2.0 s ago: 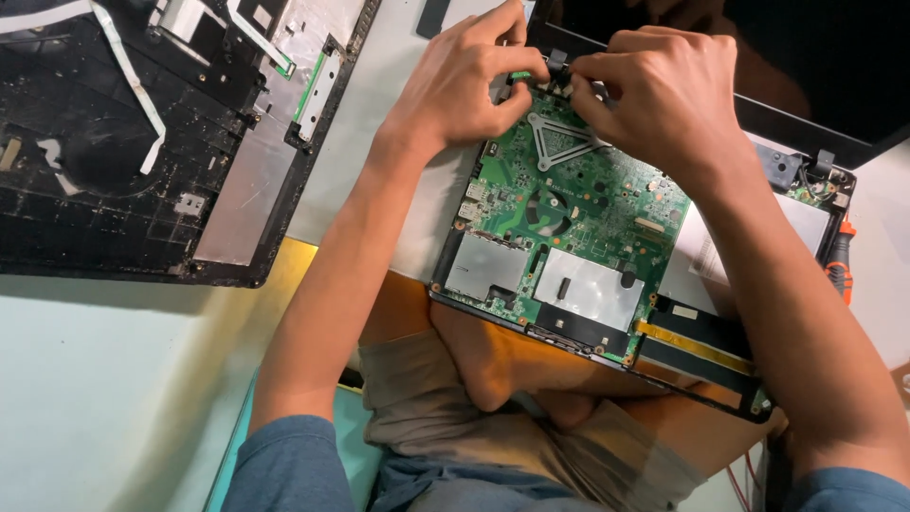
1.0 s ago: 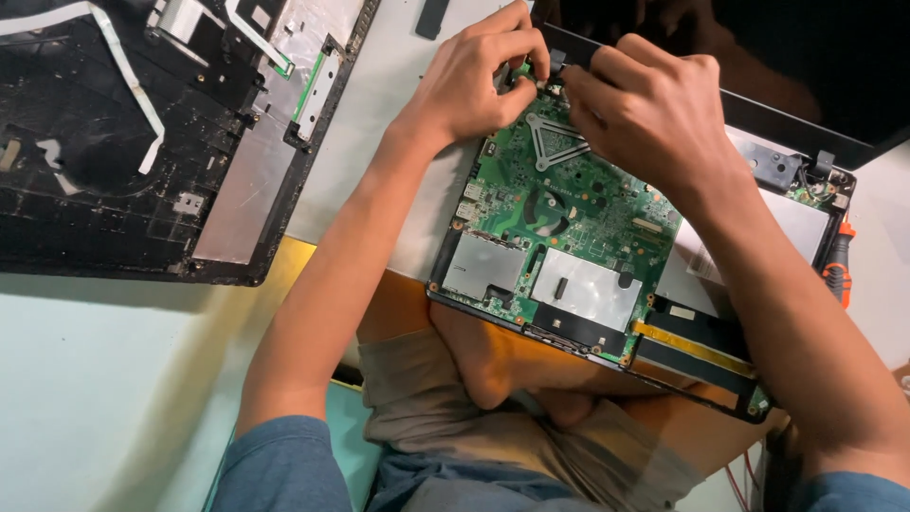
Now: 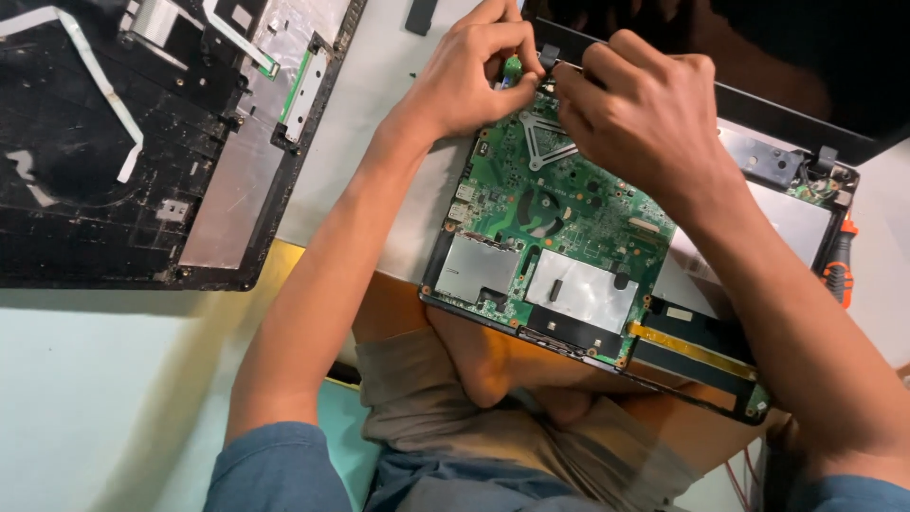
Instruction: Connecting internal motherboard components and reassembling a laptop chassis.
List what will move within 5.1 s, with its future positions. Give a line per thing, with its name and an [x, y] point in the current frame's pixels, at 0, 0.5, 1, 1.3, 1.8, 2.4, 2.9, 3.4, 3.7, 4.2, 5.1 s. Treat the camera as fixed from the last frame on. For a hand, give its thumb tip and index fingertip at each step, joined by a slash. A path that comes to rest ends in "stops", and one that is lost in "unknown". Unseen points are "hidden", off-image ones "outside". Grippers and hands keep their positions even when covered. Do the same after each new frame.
right hand: [575, 69]/[579, 77] [575, 76]/[572, 79] [583, 77]/[574, 67] [589, 75]/[580, 65] [580, 82]/[569, 71] [576, 84]/[565, 79] [578, 84]/[568, 76] [588, 85]/[569, 69] [582, 90]/[567, 72] stops

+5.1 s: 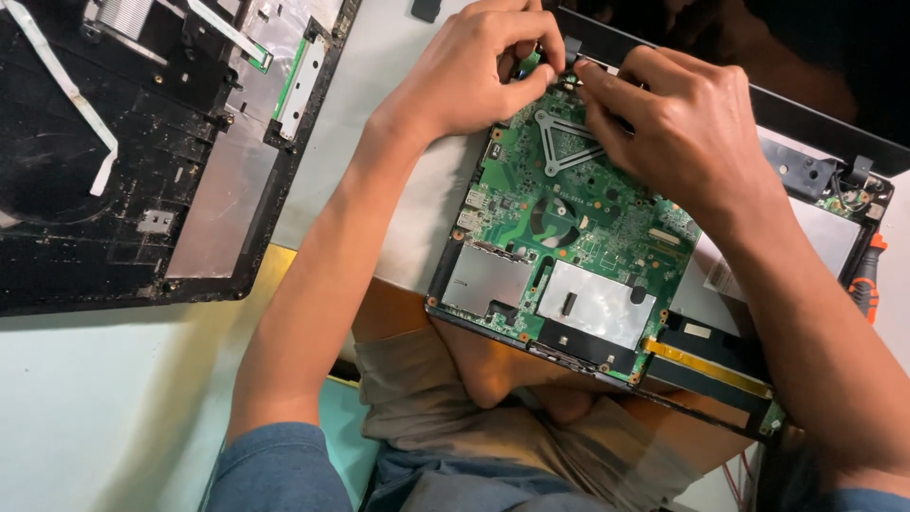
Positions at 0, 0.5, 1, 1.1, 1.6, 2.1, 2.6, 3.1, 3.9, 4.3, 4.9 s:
black tweezers: hidden hidden hidden hidden [602, 65] [589, 68] [600, 57] [622, 45] hidden hidden hidden
thin black cable with white connector: [569, 78] [567, 79] [585, 78] [585, 78] [560, 62] [553, 57] [562, 50] [571, 59] [573, 63] [569, 61] [579, 78]
left hand: [543, 74]/[549, 70] [544, 81]/[548, 77] [554, 83]/[555, 69] [553, 80]/[554, 67] [539, 65]/[548, 54] [534, 53]/[547, 49] [563, 62]/[551, 61] [558, 53]/[551, 59] [551, 54]/[544, 60] [552, 54]/[537, 62] [557, 84]/[552, 73]
right hand: [598, 77]/[586, 67] [596, 77]/[589, 73] [623, 58]/[617, 53] [619, 59]/[612, 51] [596, 75]/[596, 50] [578, 70]/[582, 53] [578, 69]/[590, 52] [619, 48]/[617, 25] [609, 55]/[597, 45] [605, 54]/[598, 52] [609, 63]/[608, 65]

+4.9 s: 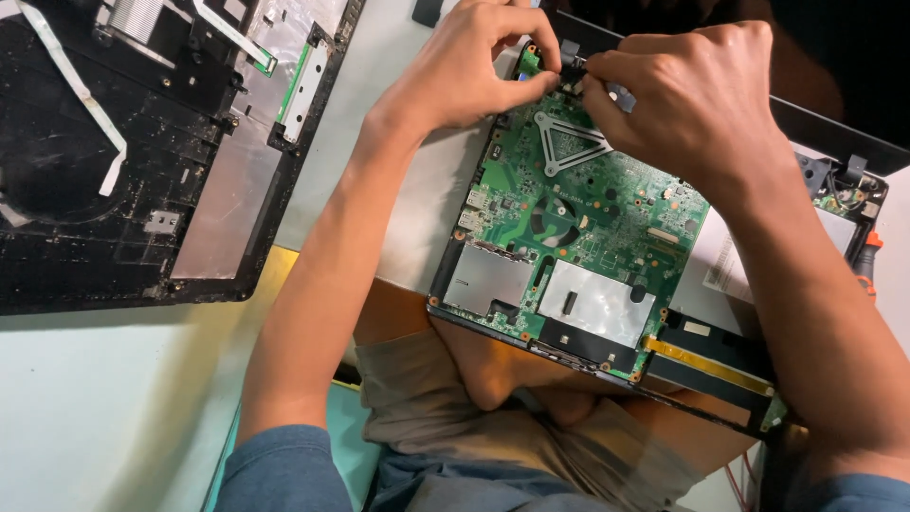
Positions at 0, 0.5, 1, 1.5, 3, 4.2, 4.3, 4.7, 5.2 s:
thin black cable with white connector: [572, 75] [567, 74] [569, 75] [568, 73] [552, 74] [552, 77] [553, 77] stops
left hand: [550, 81]/[545, 70] [545, 73]/[543, 67] [542, 72]/[547, 69] [541, 75]/[545, 73] [530, 73]/[540, 64] [531, 73]/[544, 69] [530, 73]/[544, 68] [529, 67]/[548, 63] [535, 70]/[546, 69]
right hand: [602, 60]/[600, 62] [595, 69]/[614, 100] [599, 61]/[607, 81] [599, 63]/[605, 76] [581, 64]/[608, 89] [587, 55]/[617, 87] [588, 54]/[616, 85] [601, 54]/[605, 54] [593, 58]/[600, 75]

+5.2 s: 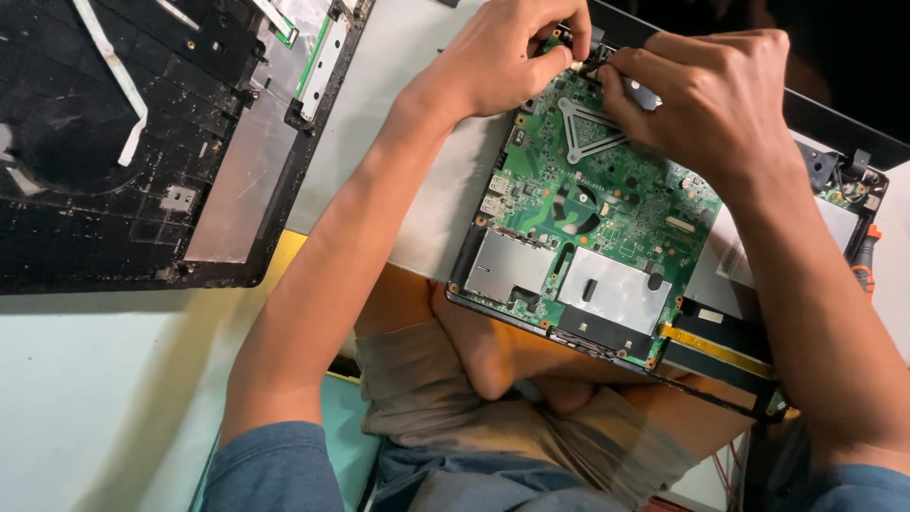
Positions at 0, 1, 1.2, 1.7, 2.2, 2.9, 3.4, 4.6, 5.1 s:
black tweezers: hidden hidden hidden [611, 66] [613, 43] [602, 80] [594, 77] [630, 48] [634, 54]
thin black cable with white connector: [586, 65] [584, 67] [584, 67] [575, 45] [571, 37] [576, 73] [570, 42] hidden hidden
left hand: [564, 58]/[575, 58] [564, 62]/[571, 52] [563, 61]/[570, 51] [561, 48]/[575, 41] [561, 55]/[576, 40] [572, 61]/[568, 71] [569, 22]/[551, 43] unknown
right hand: [619, 50]/[624, 67] [616, 48]/[627, 62] [620, 50]/[626, 59] [609, 71]/[603, 44] [603, 52]/[619, 41] [610, 77]/[599, 60] [614, 80]/[600, 54] [603, 70]/[622, 76] [595, 68]/[603, 68]

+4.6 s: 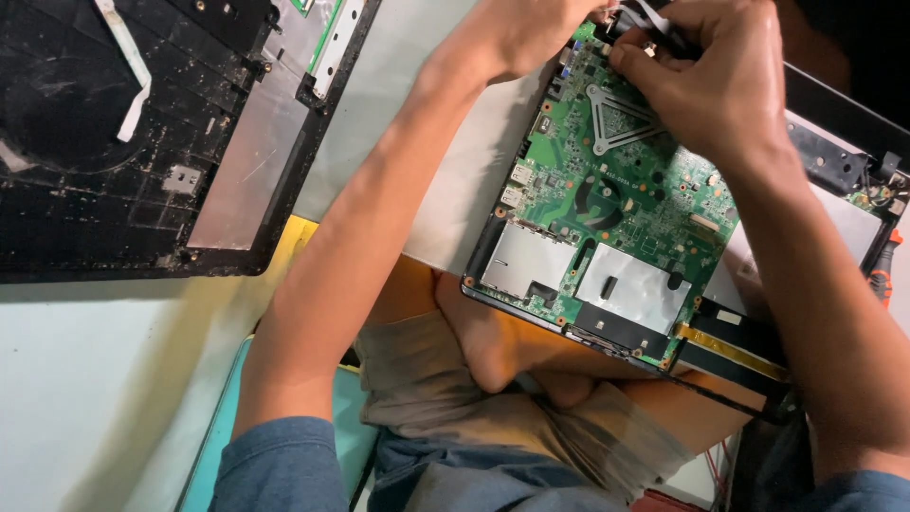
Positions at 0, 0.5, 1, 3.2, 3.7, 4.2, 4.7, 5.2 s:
black tweezers: [657, 26] [661, 33] [657, 79] [652, 63] [649, 59] [657, 50] [650, 39] [653, 44]
right hand: [626, 49]/[646, 57] [619, 46]/[627, 46] [652, 81]/[650, 39] [625, 60]/[635, 46] [626, 55]/[637, 43] [626, 50]/[631, 53] [619, 53]/[640, 64] [617, 51]/[637, 72]

